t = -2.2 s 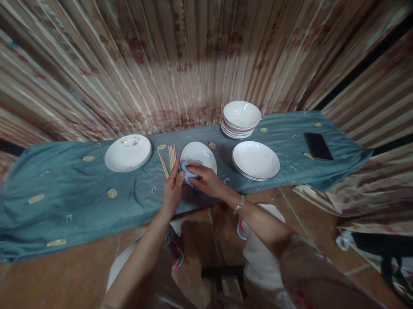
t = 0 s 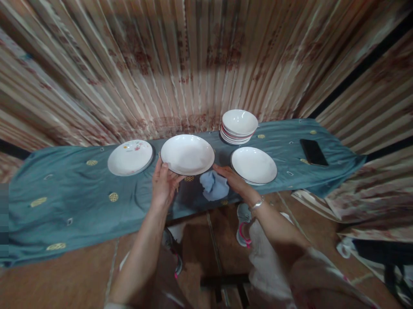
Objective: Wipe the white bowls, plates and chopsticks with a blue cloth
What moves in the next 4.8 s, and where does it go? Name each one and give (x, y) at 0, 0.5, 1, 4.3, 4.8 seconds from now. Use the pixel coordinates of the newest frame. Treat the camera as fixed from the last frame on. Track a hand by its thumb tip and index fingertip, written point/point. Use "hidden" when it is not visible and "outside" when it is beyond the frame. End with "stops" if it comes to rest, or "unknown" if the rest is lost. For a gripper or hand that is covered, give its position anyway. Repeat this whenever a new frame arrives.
white plate with dark rim: (187, 154) (225, 152) (258, 157) (255, 164) (255, 164)
blue cloth: (214, 185) (247, 182) (285, 183) (167, 168) (160, 172)
left hand: (167, 161)/(163, 153) (207, 162)/(201, 154) (239, 168)/(232, 161) unknown
right hand: (214, 166)/(217, 181) (245, 164)/(250, 176) (278, 166)/(287, 176) (154, 158)/(159, 155) (153, 157)/(158, 159)

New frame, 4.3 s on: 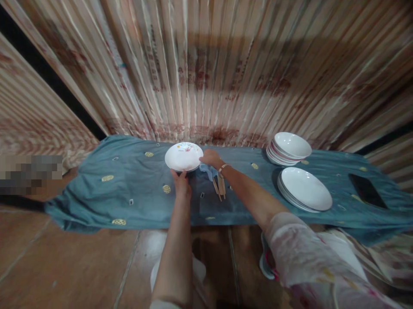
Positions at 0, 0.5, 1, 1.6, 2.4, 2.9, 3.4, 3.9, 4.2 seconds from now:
white floral plate: (184, 155) (187, 158) (241, 168) (262, 179) (260, 176) (264, 173) (268, 173) stops
blue cloth: (208, 171) (207, 173) (244, 201) (280, 207) (252, 182) (242, 174) (242, 164) (249, 168) (253, 179)
right hand: (200, 160)/(203, 158) (206, 158)/(207, 161) (247, 181)/(248, 192) (282, 183)/(268, 189) (255, 193)/(251, 194) (244, 185)/(235, 180) (244, 174)/(238, 164) (250, 179)/(243, 170) (255, 185)/(250, 187)

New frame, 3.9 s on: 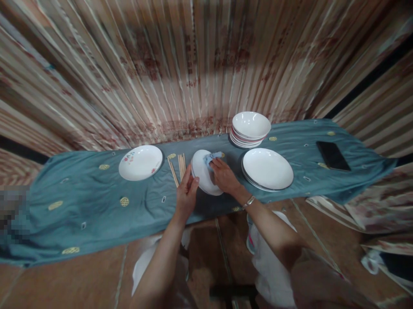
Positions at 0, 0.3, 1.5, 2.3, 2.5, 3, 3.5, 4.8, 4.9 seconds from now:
blue cloth: (212, 160) (218, 171) (211, 168) (207, 179) (207, 171) (209, 156) (217, 161) (207, 187) (208, 185)
left hand: (199, 177)/(194, 164) (198, 176)/(193, 164) (199, 176)/(194, 162) (200, 174)/(195, 161) (204, 175)/(198, 162) (208, 181)/(200, 165) (206, 182)/(197, 166) (199, 179)/(196, 167) (197, 179)/(196, 167)
right hand: (214, 172)/(208, 164) (220, 177)/(216, 180) (213, 169)/(210, 167) (208, 184)/(203, 177) (207, 175)/(203, 161) (211, 157)/(208, 147) (219, 158)/(218, 156) (209, 187)/(204, 183) (206, 183)/(201, 179)

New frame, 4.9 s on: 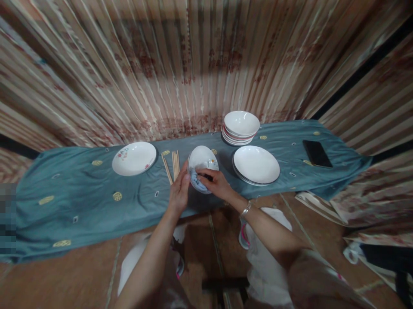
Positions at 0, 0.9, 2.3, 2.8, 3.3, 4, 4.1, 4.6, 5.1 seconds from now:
blue cloth: (199, 180) (198, 189) (198, 162) (194, 177) (208, 178) (195, 167) (193, 167) (202, 156) (212, 173)
right hand: (197, 178)/(193, 175) (196, 190)/(192, 186) (199, 163)/(195, 155) (192, 182)/(186, 175) (209, 184)/(202, 180) (197, 171)/(191, 163) (194, 171)/(188, 163) (202, 162)/(196, 155) (213, 180)/(206, 175)

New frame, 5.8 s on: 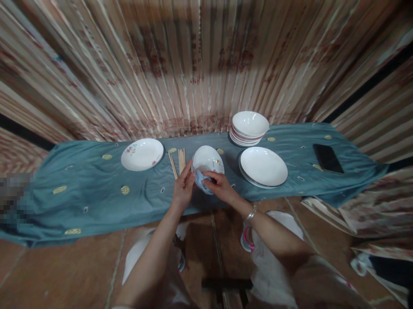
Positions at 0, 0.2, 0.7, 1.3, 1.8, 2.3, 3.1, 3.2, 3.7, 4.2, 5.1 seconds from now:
white floral plate: (208, 168) (208, 170) (208, 171) (202, 171) (193, 164) (202, 164) (207, 172) (208, 170) (206, 164) (202, 159) (196, 159)
blue cloth: (201, 179) (200, 165) (201, 152) (214, 163) (211, 176) (194, 177) (218, 166) (220, 162) (226, 141) (200, 148) (202, 149)
left hand: (197, 172)/(194, 162) (198, 174)/(194, 162) (200, 177)/(195, 163) (189, 174)/(183, 164) (181, 170)/(174, 161) (186, 169)/(181, 165) (189, 170)/(184, 163) (191, 170)/(188, 164) (196, 166)/(194, 166) (189, 161)/(189, 163) (183, 159)/(184, 160)
right hand: (202, 181)/(197, 177) (202, 167)/(198, 161) (205, 157)/(196, 148) (217, 164)/(216, 157) (214, 178)/(210, 175) (197, 185)/(192, 174) (217, 170)/(211, 169) (220, 167)/(214, 165) (229, 147)/(223, 136) (198, 161)/(193, 146) (197, 160)/(203, 144)

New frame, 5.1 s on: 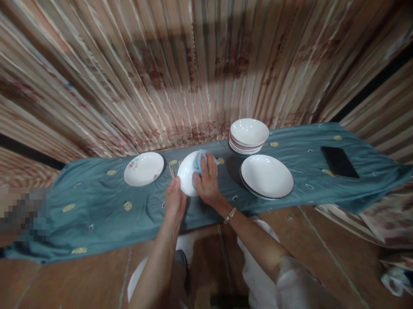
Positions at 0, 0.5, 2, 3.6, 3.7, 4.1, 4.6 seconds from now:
white floral plate: (195, 173) (194, 172) (204, 167) (194, 173) stops
blue cloth: (201, 162) (192, 180) (196, 170) (211, 179) (211, 182) (208, 189) (198, 187)
left hand: (181, 176)/(183, 175) (179, 175)/(180, 177) (189, 173)/(190, 174) (180, 175)/(182, 168) stops
right hand: (196, 175)/(201, 157) (186, 201)/(185, 183) (192, 188)/(187, 172) (211, 176)/(212, 166) (211, 181)/(212, 169) (208, 195)/(211, 177) (205, 201)/(195, 188)

